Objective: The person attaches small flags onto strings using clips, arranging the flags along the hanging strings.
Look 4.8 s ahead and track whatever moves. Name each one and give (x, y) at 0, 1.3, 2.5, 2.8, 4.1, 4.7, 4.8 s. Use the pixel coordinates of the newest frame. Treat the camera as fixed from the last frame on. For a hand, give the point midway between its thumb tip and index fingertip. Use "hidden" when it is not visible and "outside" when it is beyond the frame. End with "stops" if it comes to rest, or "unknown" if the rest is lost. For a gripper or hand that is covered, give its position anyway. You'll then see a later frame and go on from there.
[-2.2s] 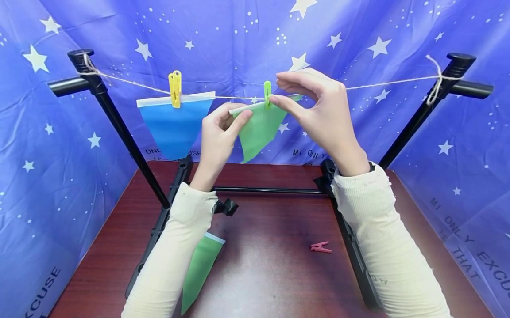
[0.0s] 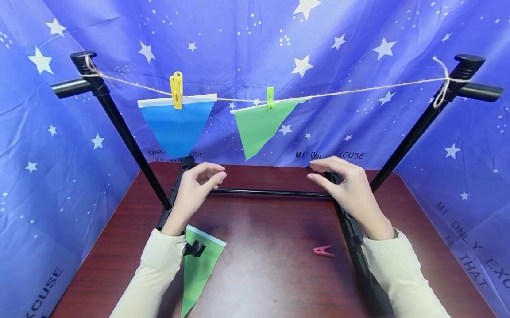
green triangular flag: (200, 264) (200, 264) (200, 264) (201, 260) (210, 260) (228, 249) (229, 249)
red clothespin: (323, 252) (323, 252) (323, 252) (321, 248) (317, 241) (316, 235) (317, 234)
left hand: (227, 173) (213, 210) (207, 232) (205, 235) (206, 239) (213, 233) (214, 232)
right hand: (314, 172) (317, 217) (323, 245) (327, 252) (326, 248) (323, 237) (323, 236)

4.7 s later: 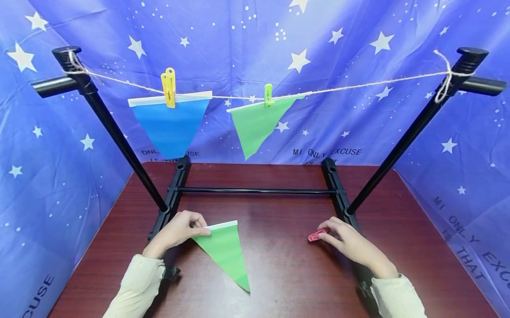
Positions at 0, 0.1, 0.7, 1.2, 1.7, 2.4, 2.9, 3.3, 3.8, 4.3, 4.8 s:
green triangular flag: (227, 252) (228, 252) (231, 248) (246, 243) (257, 235) (276, 225) (287, 217) (293, 208) (303, 200) (312, 192) (324, 181)
red clothespin: (317, 235) (318, 234) (319, 233) (324, 224) (329, 213) (340, 197) (346, 186) (349, 175) (355, 161) (359, 145) (367, 126)
left hand: (210, 234) (212, 233) (221, 226) (235, 222) (248, 213) (268, 205) (278, 195) (285, 188) (293, 179) (301, 168) (314, 155)
right hand: (323, 236) (323, 234) (329, 232) (336, 222) (340, 208) (353, 196) (360, 182) (364, 172) (371, 159) (376, 140) (385, 122)

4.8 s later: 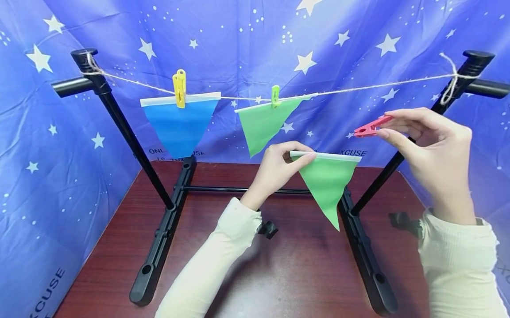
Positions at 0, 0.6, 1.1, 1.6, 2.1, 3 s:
green triangular flag: (329, 180) (338, 164) (349, 154) (353, 146) (357, 139) (365, 129)
red clothespin: (372, 127) (371, 116) (373, 105) (374, 91) (375, 83) (373, 88)
left hand: (319, 155) (323, 142) (332, 126) (339, 121) (341, 112) (346, 102)
right hand: (390, 124) (392, 110) (397, 94) (396, 79) (402, 70) (392, 74)

